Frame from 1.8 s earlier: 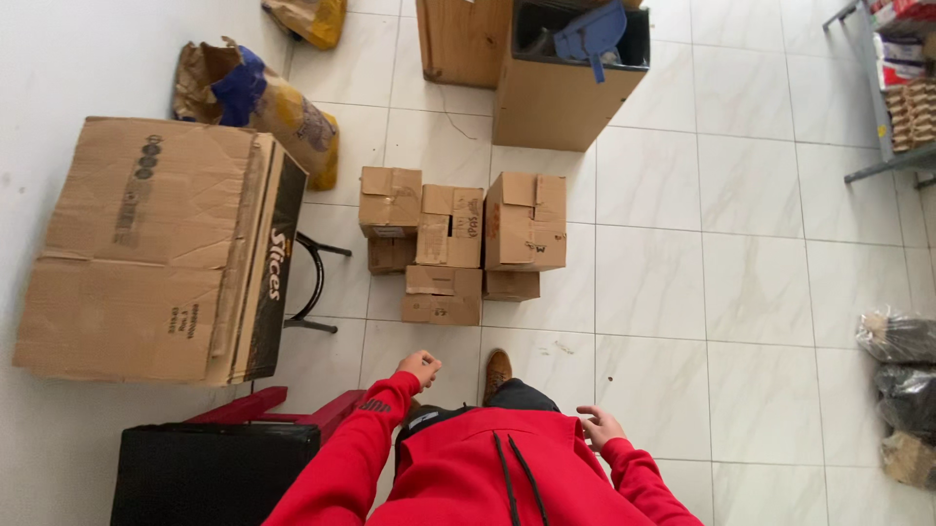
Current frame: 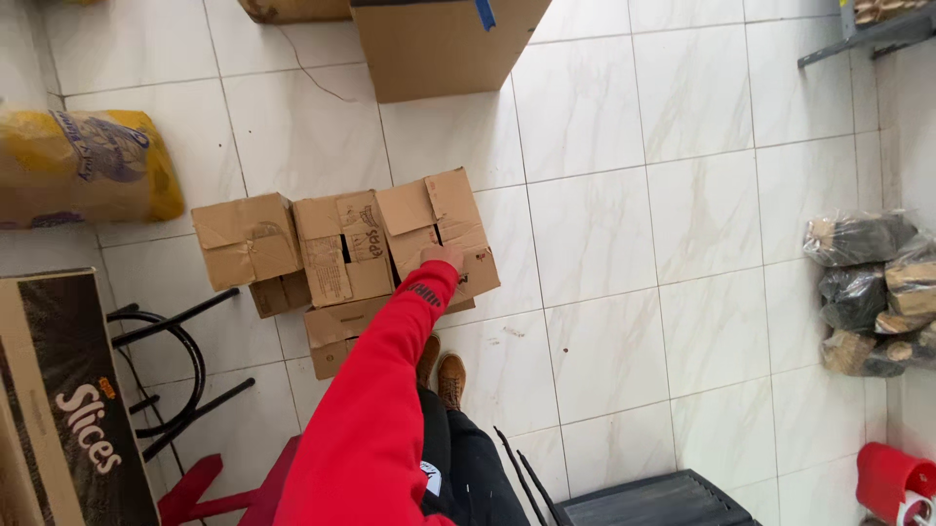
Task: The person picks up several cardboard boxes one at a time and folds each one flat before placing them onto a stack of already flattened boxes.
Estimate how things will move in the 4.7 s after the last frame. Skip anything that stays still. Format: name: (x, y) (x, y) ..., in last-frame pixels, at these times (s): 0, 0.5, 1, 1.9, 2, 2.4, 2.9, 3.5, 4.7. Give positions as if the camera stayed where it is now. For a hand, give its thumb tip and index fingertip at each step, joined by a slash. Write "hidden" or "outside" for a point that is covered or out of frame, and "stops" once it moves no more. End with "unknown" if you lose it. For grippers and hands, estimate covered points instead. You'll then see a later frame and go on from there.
Trio Pepas cardboard box: (437, 237) (451, 267) (394, 405) outside outside outside outside outside outside
left hand: (449, 257)/(450, 266) (457, 309)/(464, 308) (400, 459)/(400, 450) outside outside outside outside outside outside

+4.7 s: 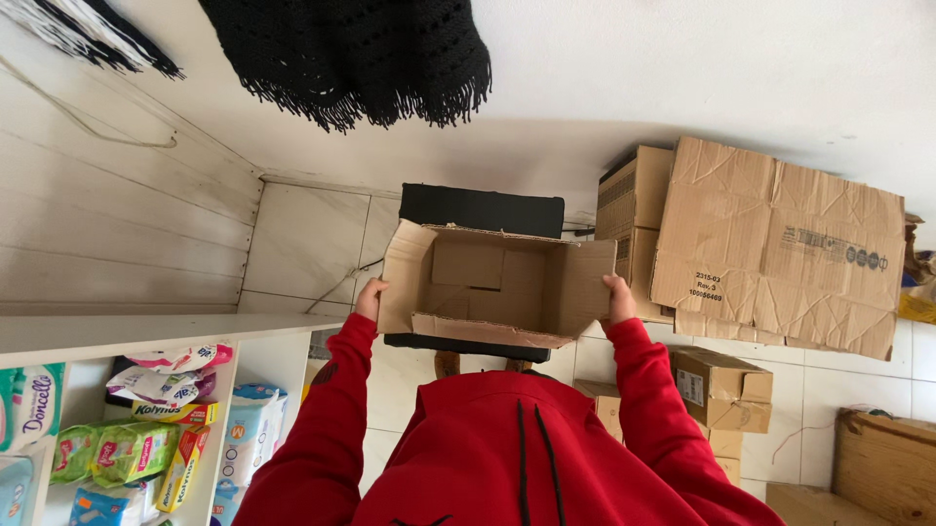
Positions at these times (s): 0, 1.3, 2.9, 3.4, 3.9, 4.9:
Trio Pepas cardboard box: (497, 285) (499, 287) (492, 259) (494, 267) (486, 256) (465, 274)
left hand: (387, 271)/(398, 263) (405, 242)/(410, 248) (473, 288)/(425, 225) (410, 261)/(383, 223) (347, 243)/(363, 246) (339, 222)/(298, 205)
right hand: (600, 274)/(600, 261) (568, 258)/(560, 257) (501, 255)/(568, 210) (578, 240)/(573, 238) (590, 327)/(588, 316) (574, 318)/(584, 295)

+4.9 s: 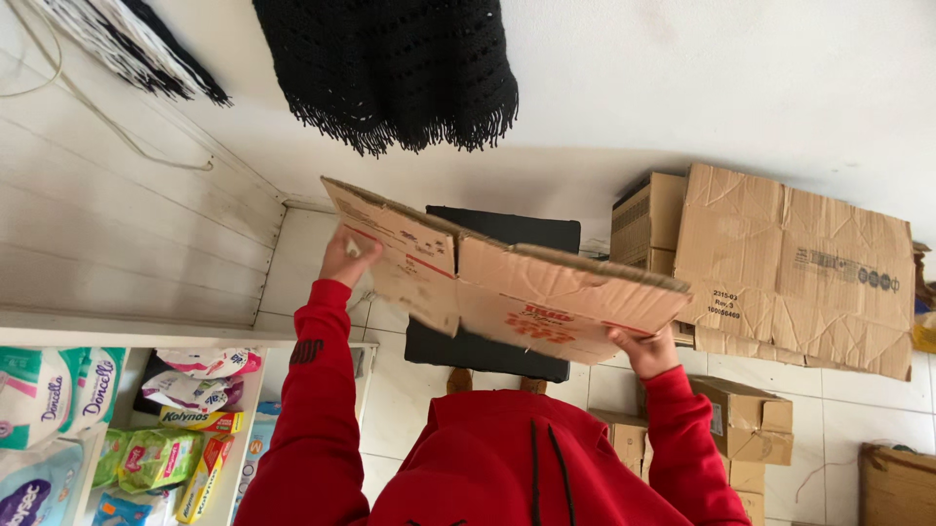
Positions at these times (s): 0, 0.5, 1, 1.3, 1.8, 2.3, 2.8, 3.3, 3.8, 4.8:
Trio Pepas cardboard box: (500, 285) (503, 276) (646, 264) (768, 295) (827, 279) (802, 275) (810, 269) stops
left hand: (379, 235)/(339, 220) (375, 243)/(368, 233) (508, 226)/(504, 207) (628, 269)/(628, 247) (703, 263)/(675, 257) (682, 270)/(661, 256) (695, 269)/(672, 268) (709, 342)/(691, 348) (662, 413)/(646, 415) outside
right hand: (604, 332)/(613, 310) (604, 336)/(611, 333) (739, 402)/(752, 396) (882, 409)/(904, 404) outside (916, 340)/outside (910, 339)/(934, 330) (822, 422)/(849, 409) (648, 511)/(658, 500) outside

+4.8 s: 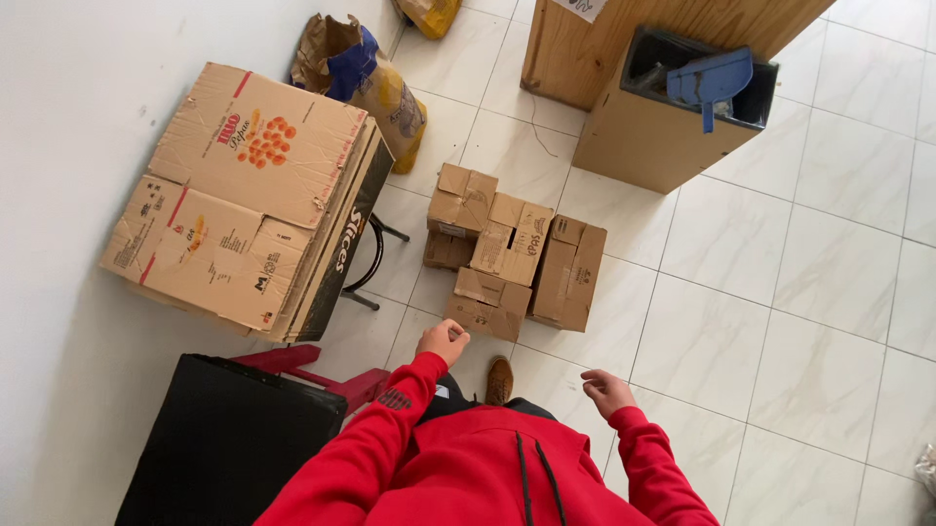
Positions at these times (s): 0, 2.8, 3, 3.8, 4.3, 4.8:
small Zuru cardboard box: (462, 200) (462, 205) (470, 224) (337, 387) (257, 470) (234, 467)
left hand: (467, 335)/(463, 339) (456, 202)/(453, 206) (460, 226)/(455, 232) (342, 384)/(349, 383) (307, 475)/(307, 484) (263, 483)/(257, 480)
right hand: (585, 385)/(580, 377) (555, 376)/(552, 373) (582, 379)/(578, 373) (473, 346)/(463, 339) (395, 416)/(386, 412) (330, 416)/(323, 414)

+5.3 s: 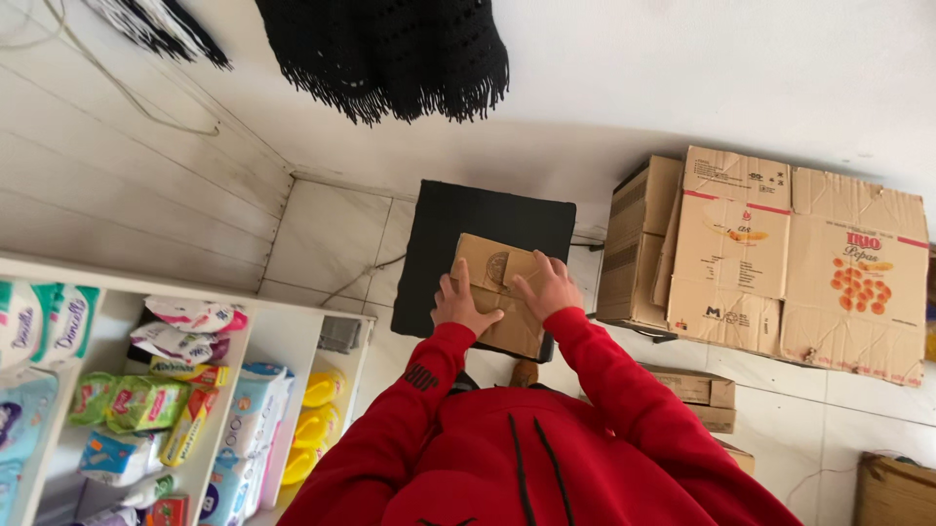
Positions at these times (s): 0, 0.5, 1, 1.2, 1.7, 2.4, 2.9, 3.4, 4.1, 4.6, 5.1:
small Zuru cardboard box: (499, 294) (499, 285) (505, 287) (499, 285) (496, 287) (506, 257) (495, 276) stops
left hand: (502, 316)/(461, 260) (492, 310)/(461, 250) (454, 287)/(442, 246) (440, 277)/(440, 254) (439, 246)/(443, 254) (437, 266)/(444, 247) (457, 269)/(446, 246) (485, 292)/(453, 237) (496, 297)/(465, 254) (451, 278)/(434, 220) (443, 258)/(427, 222)
right hand: (515, 279)/(536, 254) (509, 273)/(536, 237) (575, 270)/(577, 235) (577, 256)/(573, 238) (547, 283)/(544, 284) (574, 267)/(566, 249) (551, 284)/(555, 271) (517, 260)/(560, 227) (498, 243)/(545, 224) (555, 242)/(556, 226) (558, 335)/(563, 287)

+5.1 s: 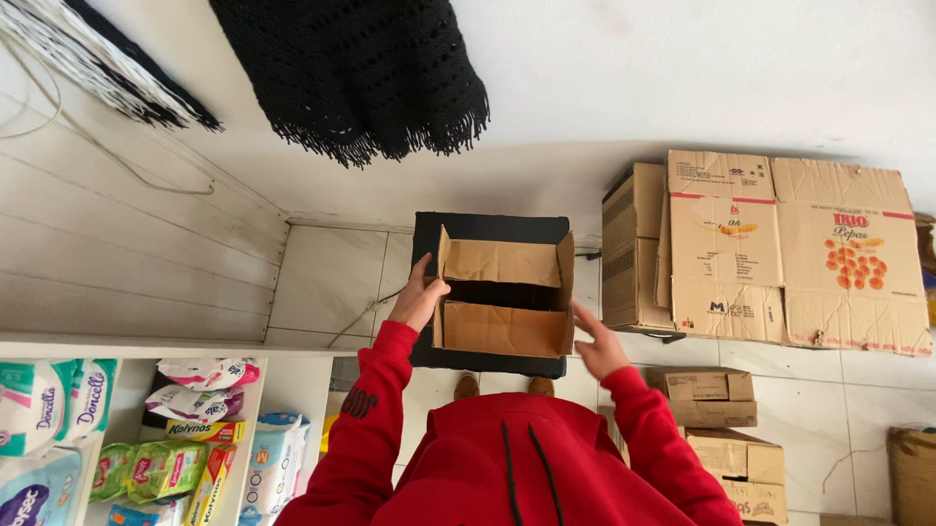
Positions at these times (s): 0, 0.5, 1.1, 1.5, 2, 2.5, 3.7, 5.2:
small Zuru cardboard box: (503, 294) (502, 291) (493, 287) (512, 279) (502, 268) (521, 288) (761, 334) (786, 241)
left hand: (453, 287)/(432, 254) (424, 272)/(414, 261) (416, 271)/(382, 239) (402, 289)/(390, 255) (396, 278)/(391, 269) (429, 289)/(427, 280) (658, 332)/(656, 310) (712, 256)/(678, 251)
right hand: (574, 348)/(572, 300) (532, 356)/(564, 319) (564, 333)/(565, 323) (599, 321)/(603, 296) (590, 302)/(599, 283) (590, 362)/(602, 347) (863, 436)/(896, 430) (892, 334)/(934, 329)

